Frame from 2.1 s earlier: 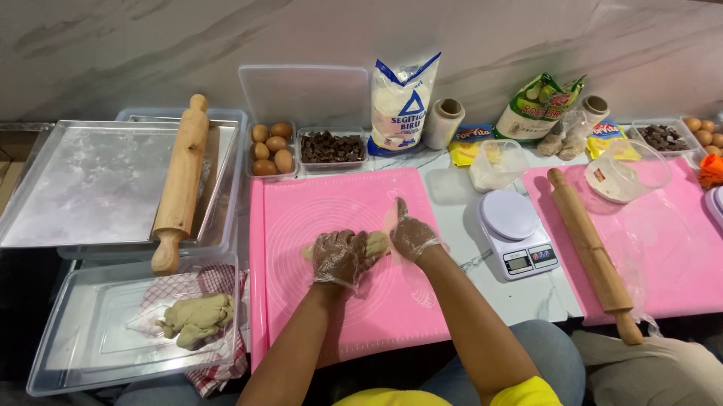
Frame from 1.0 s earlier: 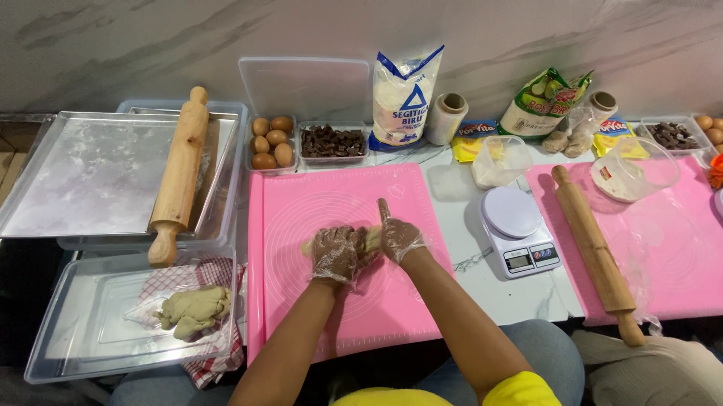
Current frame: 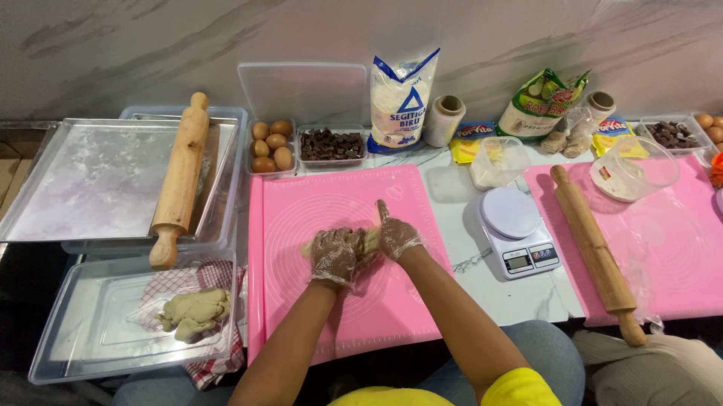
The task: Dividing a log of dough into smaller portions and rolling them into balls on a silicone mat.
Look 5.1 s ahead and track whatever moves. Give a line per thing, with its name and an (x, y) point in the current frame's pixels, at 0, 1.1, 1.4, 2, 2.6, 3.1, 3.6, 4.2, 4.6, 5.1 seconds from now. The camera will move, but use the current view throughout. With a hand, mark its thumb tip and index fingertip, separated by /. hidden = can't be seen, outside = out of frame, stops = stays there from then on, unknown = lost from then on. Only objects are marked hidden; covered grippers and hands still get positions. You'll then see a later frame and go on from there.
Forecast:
pink plastic dough scraper: (378, 223) (420, 220) (389, 232) (372, 225) (367, 228) (358, 232) stops
left hand: (373, 259)/(363, 234) (369, 251)/(363, 238) (362, 241)/(359, 226) (364, 243)/(358, 233) (363, 240)/(356, 233) (359, 250)/(354, 231) (362, 245)/(355, 232) (355, 251)/(352, 230) (354, 251)/(351, 235) (360, 248)/(353, 234)
right hand: (376, 231)/(381, 238) (422, 212)/(436, 187) (394, 230)/(402, 193) (362, 226)/(372, 224) (369, 226)/(373, 206) (359, 233)/(363, 234) (356, 238)/(366, 242) (356, 238)/(364, 242) (356, 237)/(360, 248) (355, 236)/(359, 231)

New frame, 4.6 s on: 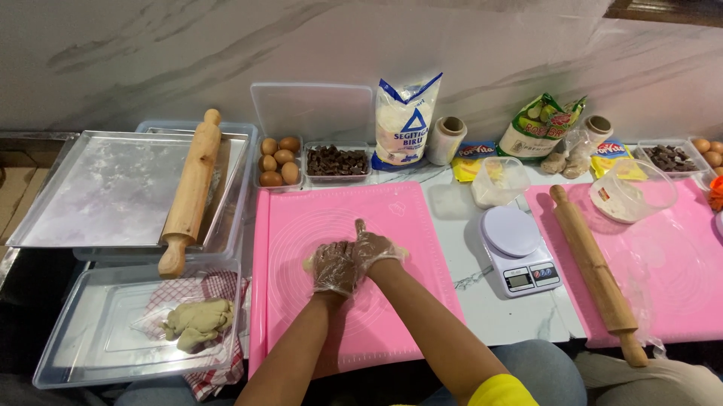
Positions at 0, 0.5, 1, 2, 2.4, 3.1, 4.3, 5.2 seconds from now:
pink plastic dough scraper: (357, 246) (359, 244) (384, 244) (456, 247) (384, 259) (345, 245) (338, 239) (337, 241)
left hand: (358, 261)/(354, 245) (364, 258)/(357, 244) (366, 250)/(360, 241) (337, 246)/(327, 232) (343, 258)/(336, 245) (345, 258)/(337, 247) (338, 264)/(335, 243) (341, 264)/(338, 242)
right hand: (360, 245)/(364, 256) (359, 244)/(364, 240) (380, 230)/(393, 215) (466, 235)/(465, 233) (379, 243)/(391, 228) (341, 245)/(353, 214) (341, 240)/(344, 220) (336, 242)/(344, 250)

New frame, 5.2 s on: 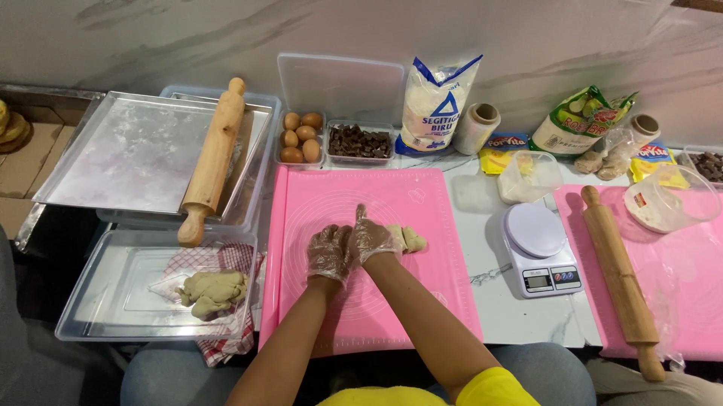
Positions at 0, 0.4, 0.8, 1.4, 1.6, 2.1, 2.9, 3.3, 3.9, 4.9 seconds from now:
pink plastic dough scraper: (355, 229) (352, 230) (352, 227) (374, 208) (361, 209) (347, 223) (332, 230) (330, 228) (325, 234) (415, 218)
left hand: (354, 251)/(353, 228) (354, 240)/(354, 228) (356, 243)/(354, 226) (327, 229)/(334, 221) (325, 227)/(334, 219) (321, 228)/(330, 219) (311, 231)/(319, 224) (308, 230)/(318, 220) (308, 231)/(321, 222) (345, 249)/(341, 222)
right hand: (354, 230)/(361, 238) (355, 235)/(362, 234) (353, 228)/(357, 210) (376, 191)/(390, 172) (360, 195)/(377, 174) (344, 213)/(354, 209) (335, 215)/(336, 239) (330, 218)/(332, 235) (319, 233)/(330, 241) (411, 202)/(433, 185)

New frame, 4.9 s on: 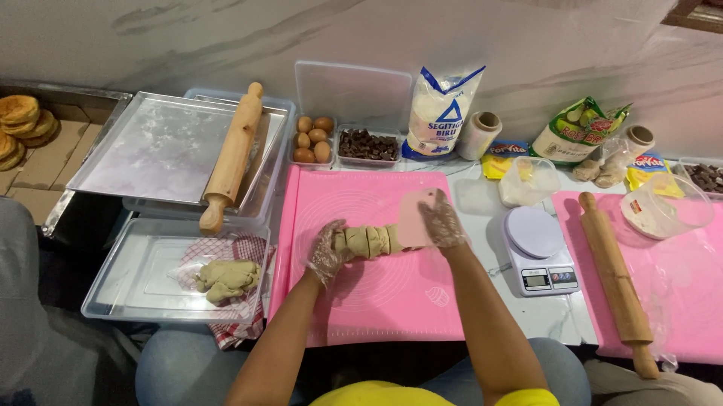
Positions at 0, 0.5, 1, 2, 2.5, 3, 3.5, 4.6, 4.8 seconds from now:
pink plastic dough scraper: (416, 218) (460, 236) (468, 238) (374, 248) (351, 238) (337, 235) (342, 239) (327, 238) (331, 234)
left hand: (349, 246)/(345, 220) (349, 264)/(343, 226) (350, 251)/(341, 234) (345, 265)/(332, 242) (343, 262)/(335, 242) (342, 265)/(335, 246) (342, 260)/(329, 244) (336, 261)/(324, 242) (333, 256)/(318, 240)
right hand: (412, 202)/(433, 188) (473, 222)/(486, 220) (481, 225)/(495, 225) (371, 244)/(379, 227) (340, 227)/(347, 211) (330, 225)/(339, 230) (337, 225)/(349, 208) (318, 228)/(328, 220) (328, 228)/(332, 209)

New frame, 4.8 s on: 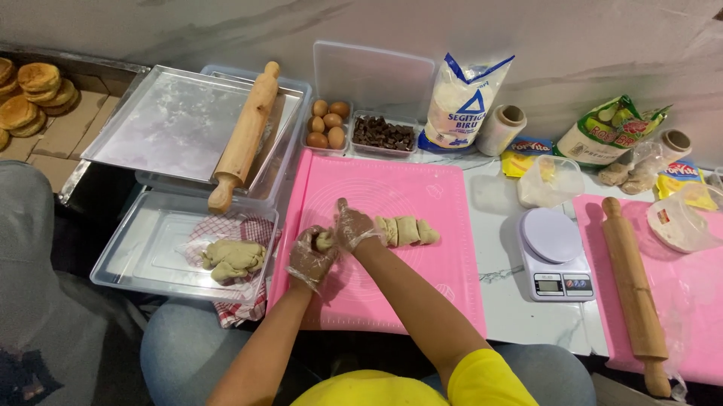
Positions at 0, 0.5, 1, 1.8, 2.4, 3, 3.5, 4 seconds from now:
pink plastic dough scraper: (338, 224) (471, 238) (503, 247) (555, 268) (570, 281) (547, 293) (463, 243) (472, 244)
small dough portion: (323, 240) (387, 270) (424, 282) stops
white digital kitchen scale: (556, 253) (556, 253) (556, 253) (556, 253) (541, 251) (527, 248) stops
left hand: (338, 247)/(324, 229) (391, 278)/(390, 251) (421, 279)/(411, 258) (434, 281)/(431, 269) (432, 286)/(434, 274) (430, 290)/(430, 274) stops
right hand: (334, 218)/(341, 198) (475, 221)/(495, 213) (505, 238)/(510, 225) (584, 296)/(577, 272) (569, 293)/(569, 291) (528, 273)/(554, 271) (464, 242)/(469, 219) (527, 287)/(566, 241)

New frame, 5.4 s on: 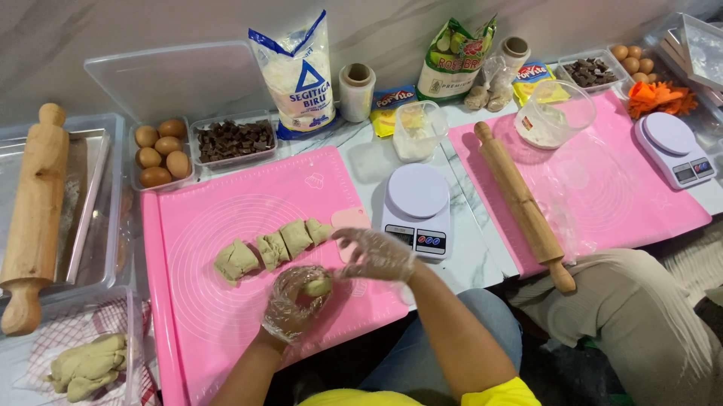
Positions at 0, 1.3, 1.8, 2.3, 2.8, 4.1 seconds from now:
small dough portion: (319, 286) (412, 213) (392, 235) (422, 188) (414, 206) (441, 206)
left hand: (317, 282)/(334, 279) (321, 291)/(307, 270) (319, 289)/(305, 268) (316, 291)/(303, 263) (321, 298)/(306, 265) (312, 294)/(301, 263)
right hand: (340, 275)/(329, 240) (413, 203)/(430, 172) (390, 253)/(384, 226) (415, 200)/(421, 181) (424, 182)/(436, 186) (431, 217)/(427, 204)

